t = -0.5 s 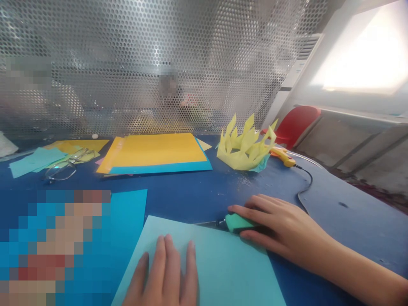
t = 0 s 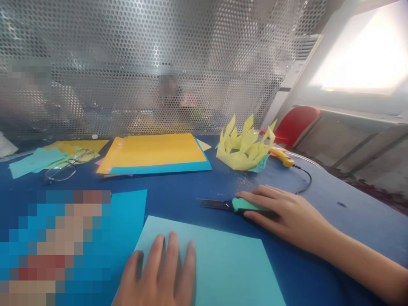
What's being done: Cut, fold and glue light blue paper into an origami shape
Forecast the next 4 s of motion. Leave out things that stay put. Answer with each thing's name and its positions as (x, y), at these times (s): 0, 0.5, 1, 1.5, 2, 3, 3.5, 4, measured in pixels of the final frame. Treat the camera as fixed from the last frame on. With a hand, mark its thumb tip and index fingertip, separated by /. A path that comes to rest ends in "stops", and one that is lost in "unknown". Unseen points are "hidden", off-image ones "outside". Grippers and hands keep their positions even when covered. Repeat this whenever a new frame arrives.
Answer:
light blue paper sheet: hidden (212, 260) (208, 259) (206, 268) (204, 267) (248, 244) hidden hidden
green and black scissors: (236, 205) (242, 193) (244, 198) (246, 214) (251, 221) hidden hidden (267, 174)
right hand: (248, 208)/(235, 196) (252, 199)/(239, 187) (253, 202)/(242, 190) (258, 215)/(245, 202) (263, 223)/(248, 207) (306, 218)/(284, 209) unknown

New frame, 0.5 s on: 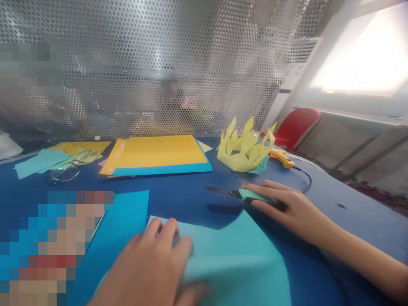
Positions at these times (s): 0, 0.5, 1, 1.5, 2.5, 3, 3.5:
light blue paper sheet: (214, 259) (209, 257) (207, 267) (206, 265) (247, 240) hidden hidden
green and black scissors: (242, 195) (245, 199) (247, 215) (251, 222) hidden hidden (267, 176)
left hand: (202, 266)/(189, 245) (187, 201)/(180, 214) (191, 274)/(186, 217) (178, 277)/(179, 230) (165, 221)/(171, 245) unknown
right hand: (252, 200)/(240, 188) (253, 203)/(242, 191) (258, 216)/(245, 203) (263, 223)/(248, 208) (303, 218)/(283, 209) unknown

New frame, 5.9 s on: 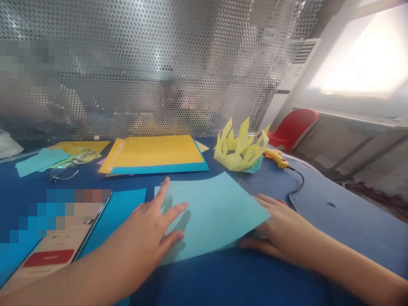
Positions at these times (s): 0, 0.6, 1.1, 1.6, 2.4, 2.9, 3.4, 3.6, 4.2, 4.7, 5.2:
green and black scissors: hidden hidden (226, 249) (222, 247) (219, 245) (219, 247) (219, 248) (218, 249) (215, 250) (214, 252) (212, 252)
left hand: (181, 224)/(187, 205) (178, 229)/(179, 203) (188, 236)/(200, 217) (187, 238)/(198, 216) (184, 232)/(196, 215) (182, 235)/(194, 216) unknown
right hand: (238, 235)/(233, 224) (240, 238)/(233, 227) (240, 256)/(235, 247) (234, 249)/(226, 239) (231, 240)/(218, 234) (233, 237)/(224, 239) (234, 244)/(223, 240) (233, 243)/(222, 240) (231, 246)/(219, 243) (229, 249)/(217, 245) (227, 252)/(213, 243)

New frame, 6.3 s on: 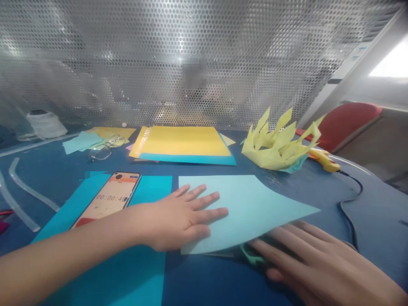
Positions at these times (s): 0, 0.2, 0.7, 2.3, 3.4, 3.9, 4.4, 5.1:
green and black scissors: (246, 254) (241, 252) (242, 253) (241, 253) (241, 253) (240, 263) (245, 255) (251, 245)
left hand: (215, 227)/(227, 209) (215, 228)/(227, 209) (216, 227)/(227, 209) (217, 228)/(227, 209) (217, 227)/(228, 208) (217, 228)/(228, 209) (221, 244)/(227, 207) (219, 220)/(219, 196)
right hand: (266, 257)/(244, 244) (268, 260)/(244, 246) (265, 258)/(242, 245) (263, 260)/(241, 245) (263, 259)/(242, 246) (266, 275)/(235, 250) unknown

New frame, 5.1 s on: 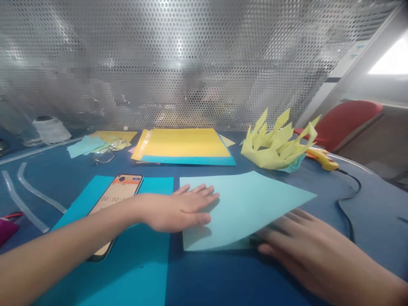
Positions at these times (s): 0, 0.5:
green and black scissors: (250, 242) (230, 251)
left hand: (219, 218)/(219, 196) (217, 230)/(219, 200)
right hand: (266, 234)/(254, 236) (245, 251)/(232, 247)

